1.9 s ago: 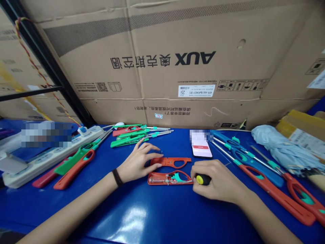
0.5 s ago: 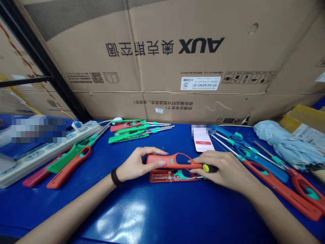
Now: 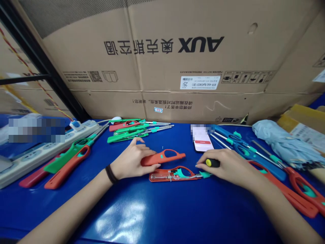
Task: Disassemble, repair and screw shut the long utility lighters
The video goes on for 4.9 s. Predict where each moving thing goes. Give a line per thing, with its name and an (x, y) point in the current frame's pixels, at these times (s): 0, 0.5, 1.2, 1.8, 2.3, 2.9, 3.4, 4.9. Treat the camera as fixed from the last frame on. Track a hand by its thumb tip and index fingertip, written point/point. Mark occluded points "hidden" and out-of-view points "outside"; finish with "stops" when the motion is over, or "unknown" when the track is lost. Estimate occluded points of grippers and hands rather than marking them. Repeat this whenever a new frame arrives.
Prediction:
red utility lighter body with metal nozzle: (176, 175) (178, 175) (177, 174) (183, 176) (176, 170) (175, 171) (182, 173) (180, 171)
black and yellow screwdriver: (214, 163) (217, 167) (215, 167) (213, 168) (213, 169) (217, 170) (211, 169) (212, 173)
left hand: (159, 167)/(160, 158) (169, 184)/(171, 167) (169, 182)/(171, 170) (182, 187)/(191, 171) (187, 188)/(201, 179) (185, 189)/(198, 178) (181, 183)/(188, 169) (174, 176)/(181, 168)
right hand: (200, 167)/(199, 165) (205, 178)/(203, 174) (203, 176)/(203, 174) (201, 181)/(199, 173) (202, 180)/(201, 175) (208, 183)/(213, 178) (201, 179)/(200, 176) (205, 176)/(203, 180)

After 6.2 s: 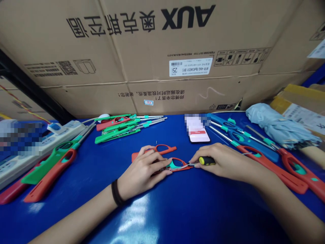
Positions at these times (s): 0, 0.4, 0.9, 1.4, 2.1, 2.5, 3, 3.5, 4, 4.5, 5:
black and yellow screwdriver: (208, 161) (208, 160) (207, 160) (205, 168) (202, 175) (210, 167) (209, 171) (207, 177) (179, 146) (183, 148) (184, 147)
left hand: (170, 172)/(175, 163) (170, 171)/(174, 163) (169, 171)/(174, 163) (169, 172)/(174, 164) (168, 170)/(173, 163) (166, 170)/(173, 163) (167, 171)/(173, 163) (167, 171)/(173, 164) (159, 161)/(163, 151) (138, 160)/(143, 154) (145, 157)/(145, 155)
right hand: (198, 165)/(190, 165) (197, 163)/(190, 164) (197, 163)/(189, 163) (204, 165)/(200, 175) (200, 167)/(189, 169) (198, 165)/(188, 165) (200, 168)/(188, 169) (206, 176)/(189, 174) (171, 153)/(171, 147) (173, 154)/(174, 151) (177, 152)/(175, 147)

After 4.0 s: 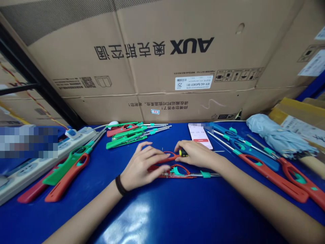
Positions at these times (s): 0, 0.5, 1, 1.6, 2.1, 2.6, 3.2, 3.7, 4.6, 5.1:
red lighter casing half: (162, 158) (160, 160) (163, 157) (172, 165) (171, 169) (170, 171) stops
black and yellow screwdriver: (184, 152) (188, 155) (189, 153) (201, 167) (197, 167) (200, 170) (203, 170) (203, 170) (198, 178) (198, 176)
left hand: (167, 166)/(170, 157) (147, 165)/(151, 159) (153, 162)/(153, 160) (163, 174)/(168, 162) (161, 181)/(164, 170) (161, 183)/(162, 171) (161, 185)/(162, 172) (162, 185)/(162, 170) (170, 180)/(163, 174) (172, 181)/(162, 174)
right hand: (177, 159)/(176, 153) (179, 160)/(180, 157) (182, 158)/(181, 154) (188, 175)/(181, 159) (185, 182)/(184, 166) (186, 178)/(185, 168) (191, 178)/(190, 172) (189, 177)/(185, 168) (183, 176)/(179, 171) (183, 177)/(179, 167)

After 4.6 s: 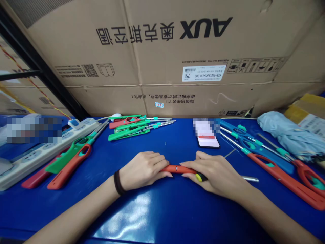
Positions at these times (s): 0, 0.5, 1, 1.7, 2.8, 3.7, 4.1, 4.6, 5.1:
red lighter casing half: (176, 167) (176, 167) (177, 166) (173, 169) (179, 166) (177, 162) (179, 168) (181, 169) (186, 164)
red utility lighter body with metal nozzle: (180, 171) (180, 171) (181, 169) (178, 171) (184, 169) (183, 165) (185, 170) (187, 172) (192, 167)
black and yellow screwdriver: (203, 176) (203, 174) (205, 173) (214, 169) (215, 168) (202, 167) (211, 165) (206, 169) (211, 162)
left hand: (173, 176)/(166, 169) (174, 178)/(164, 169) (171, 172)/(161, 165) (173, 176)/(174, 157) (172, 176)/(171, 158) (167, 145)/(165, 143) (168, 145)/(166, 143) (167, 145)/(165, 144) (169, 148)/(166, 150)
right hand: (186, 173)/(182, 168) (187, 174)/(182, 164) (190, 170)/(187, 166) (192, 172)/(200, 176) (198, 166)/(203, 172) (193, 169)/(194, 169) (199, 165)/(198, 163) (192, 175)/(190, 169) (200, 164)/(197, 164)

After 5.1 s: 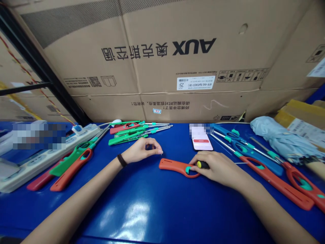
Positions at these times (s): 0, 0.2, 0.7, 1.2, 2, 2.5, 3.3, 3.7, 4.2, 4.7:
red lighter casing half: (181, 167) (183, 164) (182, 165) (183, 162) (184, 161) (184, 162) (191, 167) (193, 170) (192, 175) (193, 183)
red utility lighter body with metal nozzle: (186, 170) (188, 167) (188, 167) (188, 165) (189, 163) (189, 165) (198, 169) (199, 172) (198, 178) (200, 187)
black and yellow screwdriver: (204, 165) (206, 163) (206, 163) (207, 161) (207, 160) (208, 160) (205, 132) (224, 128) (196, 143) (189, 144)
tiny silver screw: (162, 153) (166, 157) (166, 159) (166, 158) hidden hidden hidden hidden hidden hidden
left hand: (164, 152)/(162, 153) (167, 155)/(165, 157) (165, 157)/(166, 160) (164, 164)/(167, 161) (169, 159)/(168, 159) (169, 163)/(168, 158) (174, 180)/(176, 166) (176, 182)/(181, 158) (178, 185)/(180, 168) (177, 191)/(179, 172)
right hand: (194, 167)/(191, 167) (195, 165)/(193, 165) (195, 165)/(193, 165) (196, 163)/(194, 164) (195, 162)/(195, 162) (195, 162)/(195, 162) (203, 135)/(200, 131) (204, 119)/(206, 119) (192, 136)/(192, 136) (200, 135)/(183, 140)

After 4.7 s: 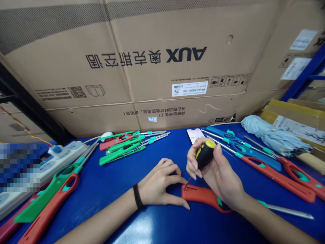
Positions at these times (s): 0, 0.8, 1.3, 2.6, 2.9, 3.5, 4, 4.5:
red utility lighter body with metal nozzle: (214, 199) (214, 199) (214, 200) (212, 200) (208, 202) (212, 201) stops
black and yellow screwdriver: (204, 155) (202, 155) (204, 154) (198, 162) (195, 171) (190, 168) (201, 167) (194, 167)
right hand: (214, 144)/(195, 151) (211, 142)/(194, 150) (213, 143)/(195, 151) (206, 152)/(186, 159) (189, 176)/(190, 162) (198, 164)/(184, 164) (199, 162)/(190, 156) (201, 156)/(182, 161)

